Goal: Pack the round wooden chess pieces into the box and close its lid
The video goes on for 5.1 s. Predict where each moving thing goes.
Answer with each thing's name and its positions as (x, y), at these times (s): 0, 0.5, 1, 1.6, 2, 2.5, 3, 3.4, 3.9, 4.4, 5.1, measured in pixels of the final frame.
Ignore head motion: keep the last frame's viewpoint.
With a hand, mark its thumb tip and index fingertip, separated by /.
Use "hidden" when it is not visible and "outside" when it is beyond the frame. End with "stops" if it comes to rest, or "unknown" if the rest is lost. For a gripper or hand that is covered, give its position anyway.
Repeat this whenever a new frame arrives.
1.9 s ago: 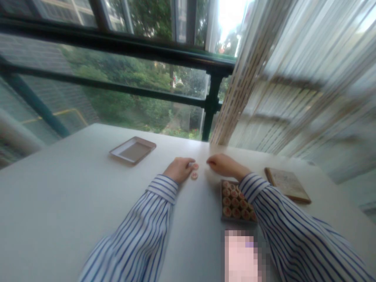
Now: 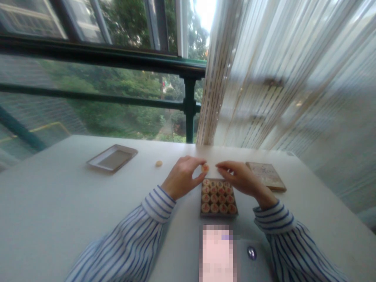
round wooden chess piece: (205, 168) (216, 165) (215, 169) (215, 170) (214, 172) (214, 171) (214, 173) (215, 175) (215, 180) stops
left hand: (205, 172)/(206, 164) (217, 169)/(217, 160) (216, 173)/(214, 164) (212, 166)/(213, 166) (213, 169)/(214, 171) (212, 168)/(213, 171) (213, 170)/(214, 173) (208, 167)/(208, 173) (205, 169)/(204, 170) (204, 172)/(204, 172) (204, 171)/(205, 173)
right hand: (220, 171)/(214, 168) (223, 168)/(219, 166) (218, 170)/(215, 168) (219, 170)/(215, 169) (218, 171)/(214, 170) (216, 175)/(213, 170) (216, 178)/(212, 173) (216, 180)/(213, 175) (218, 184)/(216, 182) stops

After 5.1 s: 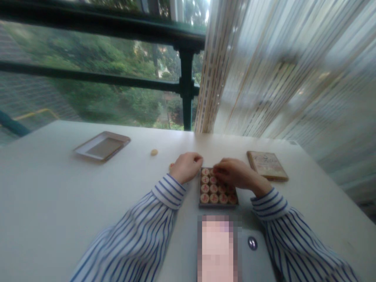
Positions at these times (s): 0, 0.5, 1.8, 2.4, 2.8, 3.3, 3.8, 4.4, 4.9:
left hand: (203, 161)/(204, 162) (203, 161)/(203, 162) (203, 162)/(204, 163) (203, 161)/(204, 163) (203, 161)/(204, 163) (199, 155)/(200, 156) (181, 153)/(182, 153) (152, 159)/(151, 156) (154, 158)/(152, 152)
right hand: (217, 174)/(216, 174) (217, 173)/(214, 174) (216, 173)/(212, 173) (216, 173)/(212, 174) (216, 173)/(212, 171) (221, 166)/(215, 164) (219, 165)/(214, 162) (203, 162)/(200, 162) (180, 159)/(182, 162)

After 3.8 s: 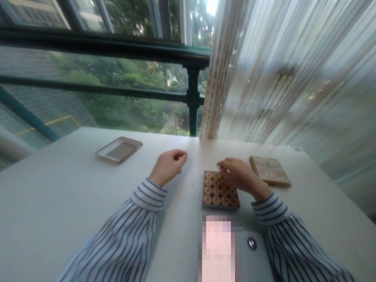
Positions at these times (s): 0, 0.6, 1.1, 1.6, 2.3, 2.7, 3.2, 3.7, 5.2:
round wooden chess piece: (162, 156) (162, 156) (162, 156) (164, 156) (163, 157) (165, 157) (178, 155) (194, 158) (219, 160)
left hand: (187, 157)/(187, 157) (161, 162)/(160, 159) (163, 161)/(161, 156) (165, 159)/(164, 154) (165, 158)/(165, 154) (167, 159)/(167, 154) (179, 157)/(178, 152) (196, 161)/(195, 155) (219, 162)/(220, 162)
right hand: (222, 169)/(217, 166) (207, 165)/(204, 166) (185, 162)/(187, 166) (179, 161)/(181, 163) (180, 159)/(182, 162) (183, 159)/(183, 160) (198, 159)/(195, 157) (210, 166)/(206, 162) (227, 164)/(221, 160)

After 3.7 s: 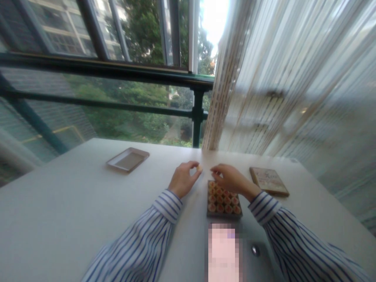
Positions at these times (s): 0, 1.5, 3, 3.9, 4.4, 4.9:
round wooden chess piece: (200, 168) (223, 169) (222, 172) stops
left hand: (201, 170)/(200, 165) (223, 171)/(223, 171) (221, 169)/(222, 173) (221, 172)/(221, 171) (222, 173)/(222, 174) (221, 173)/(222, 174)
right hand: (214, 175)/(210, 171) (230, 174)/(224, 170) (225, 174)/(222, 172) (225, 175)/(222, 173) (226, 175)/(222, 173) (224, 180)/(221, 173)

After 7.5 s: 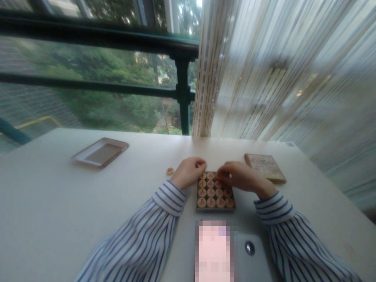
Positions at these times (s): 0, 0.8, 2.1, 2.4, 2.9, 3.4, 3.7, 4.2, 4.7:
right hand: (220, 178)/(219, 178) (220, 177)/(220, 179) (220, 178)/(218, 178) (220, 178)/(218, 179) (221, 178)/(218, 180) (221, 178)/(218, 180) (221, 179)/(217, 180) (221, 179)/(217, 179) (225, 169)/(222, 170)

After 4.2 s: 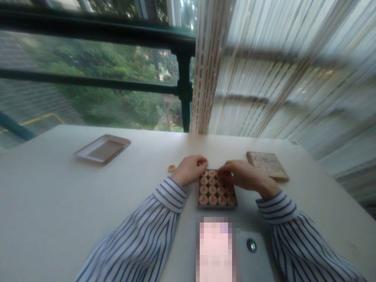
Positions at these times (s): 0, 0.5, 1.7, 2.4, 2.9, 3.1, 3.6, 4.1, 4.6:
round wooden chess piece: (172, 168) (172, 168) hidden hidden (172, 169) (173, 169) (173, 168) (173, 166) (181, 166)
left hand: (207, 164)/(208, 165) (205, 161)/(206, 160) (176, 163)/(177, 161) (173, 168)/(169, 163) (175, 169)/(173, 165) (175, 169)/(174, 164) (175, 168)/(175, 165) (175, 168)/(175, 162) (183, 170)/(181, 162)
right hand: (223, 176)/(219, 177) (227, 167)/(224, 167) (222, 165)/(219, 168) (204, 165)/(202, 165) (189, 167)/(188, 167) (187, 168)/(186, 167) (187, 169)/(185, 168) (190, 169)/(188, 167) (199, 168)/(196, 165)

